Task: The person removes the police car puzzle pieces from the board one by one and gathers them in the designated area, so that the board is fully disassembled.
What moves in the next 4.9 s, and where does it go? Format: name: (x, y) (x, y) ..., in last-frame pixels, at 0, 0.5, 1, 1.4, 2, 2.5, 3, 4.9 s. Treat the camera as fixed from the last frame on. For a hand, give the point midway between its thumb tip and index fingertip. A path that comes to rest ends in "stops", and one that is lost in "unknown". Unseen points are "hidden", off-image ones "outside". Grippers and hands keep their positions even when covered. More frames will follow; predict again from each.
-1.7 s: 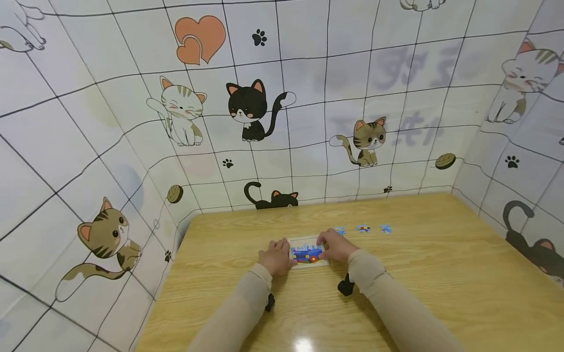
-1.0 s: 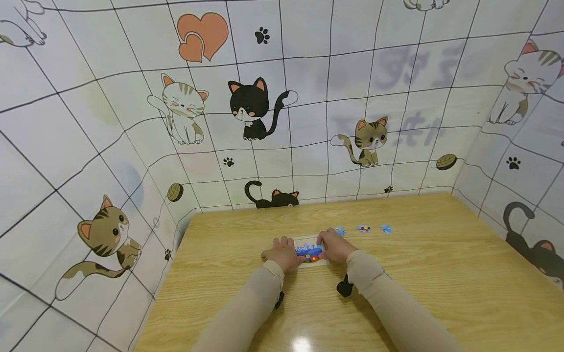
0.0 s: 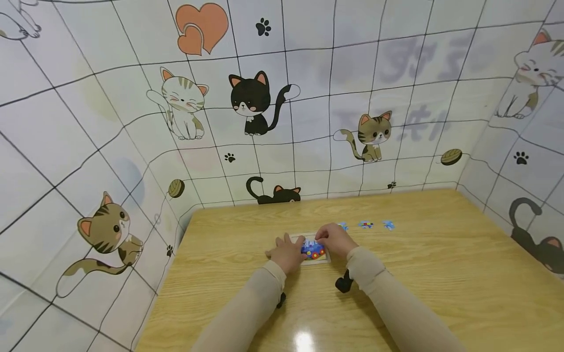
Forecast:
blue puzzle piece: (319, 247) (319, 248) (319, 244) (322, 242) (335, 239) (347, 237) (361, 234) (391, 237)
right hand: (321, 241) (320, 242) (321, 239) (327, 237) (341, 234) (352, 232) (366, 231) (395, 232)

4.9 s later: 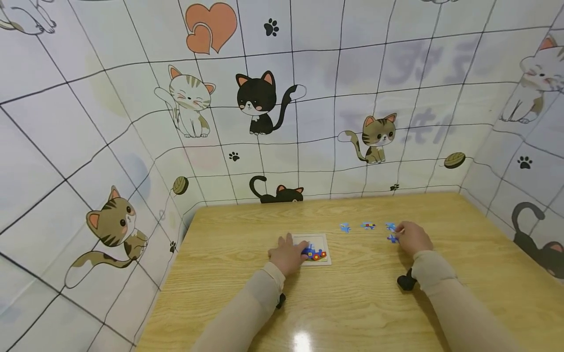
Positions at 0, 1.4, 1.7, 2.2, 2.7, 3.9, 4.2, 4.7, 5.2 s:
blue and white puzzle piece: (311, 248) (311, 248) (309, 249) (309, 248) (311, 249) (318, 243) (321, 242) (333, 240) (347, 240)
right hand: (398, 233) (315, 250) (314, 250) (313, 246) (313, 244) (321, 239) (325, 238) (337, 235) (351, 235)

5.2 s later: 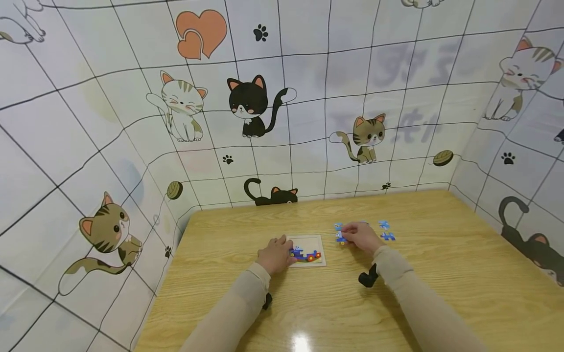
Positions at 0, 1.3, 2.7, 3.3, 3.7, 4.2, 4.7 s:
blue and white puzzle piece: (341, 239) (368, 237) stops
right hand: (345, 233) (371, 232) (307, 245) (301, 250) stops

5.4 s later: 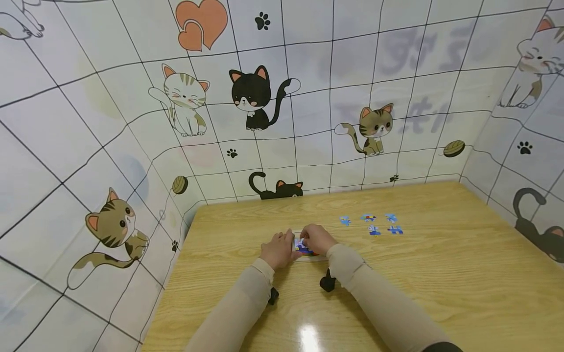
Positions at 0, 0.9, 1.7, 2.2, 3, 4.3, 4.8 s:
blue puzzle piece: (300, 244) (301, 244) (303, 243) (312, 236) (329, 231) (351, 233) (351, 233)
right hand: (304, 241) (305, 240) (306, 244) (314, 236) (331, 232) (352, 234) (354, 233)

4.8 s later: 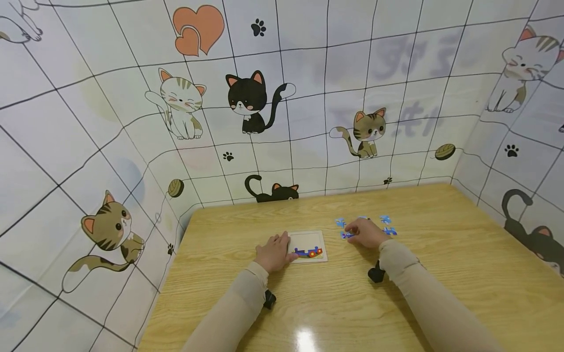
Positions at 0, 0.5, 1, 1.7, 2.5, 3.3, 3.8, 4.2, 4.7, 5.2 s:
right hand: (349, 234) (337, 237) (319, 251) stops

